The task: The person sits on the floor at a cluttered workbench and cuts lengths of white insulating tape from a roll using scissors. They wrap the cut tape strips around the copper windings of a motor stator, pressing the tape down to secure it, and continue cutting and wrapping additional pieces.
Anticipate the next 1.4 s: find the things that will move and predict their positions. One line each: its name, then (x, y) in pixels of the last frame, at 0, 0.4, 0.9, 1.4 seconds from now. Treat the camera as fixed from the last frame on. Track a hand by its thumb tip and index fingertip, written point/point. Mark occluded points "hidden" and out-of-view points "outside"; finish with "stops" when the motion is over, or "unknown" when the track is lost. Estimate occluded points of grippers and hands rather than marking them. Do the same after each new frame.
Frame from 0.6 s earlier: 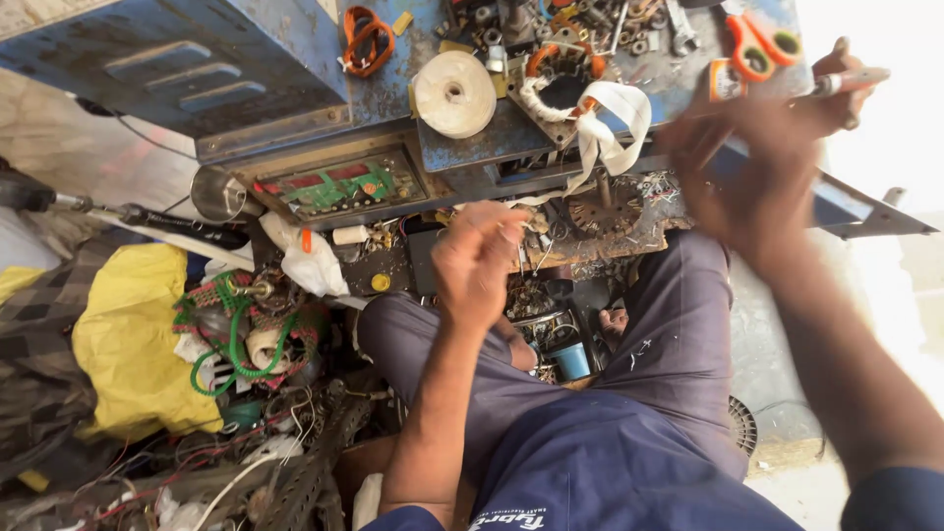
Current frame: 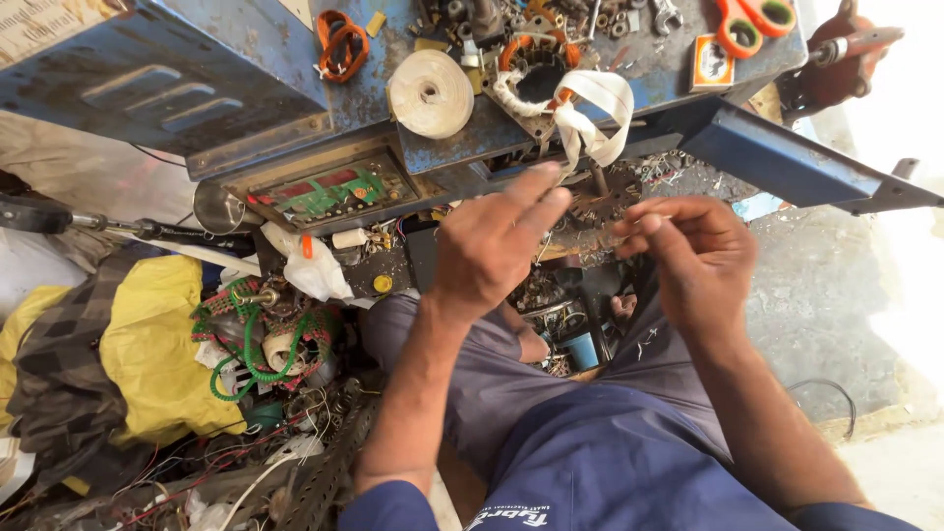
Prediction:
thin pale wire: (558, 186) (575, 201) (557, 217) (574, 212)
left hand: (539, 207)/(555, 185) (555, 212)/(570, 190) (554, 213)/(564, 192) (567, 214)/(569, 192)
right hand: (653, 220)/(651, 215) (620, 216)/(611, 200) (607, 211)/(605, 201) (591, 208)/(588, 206)

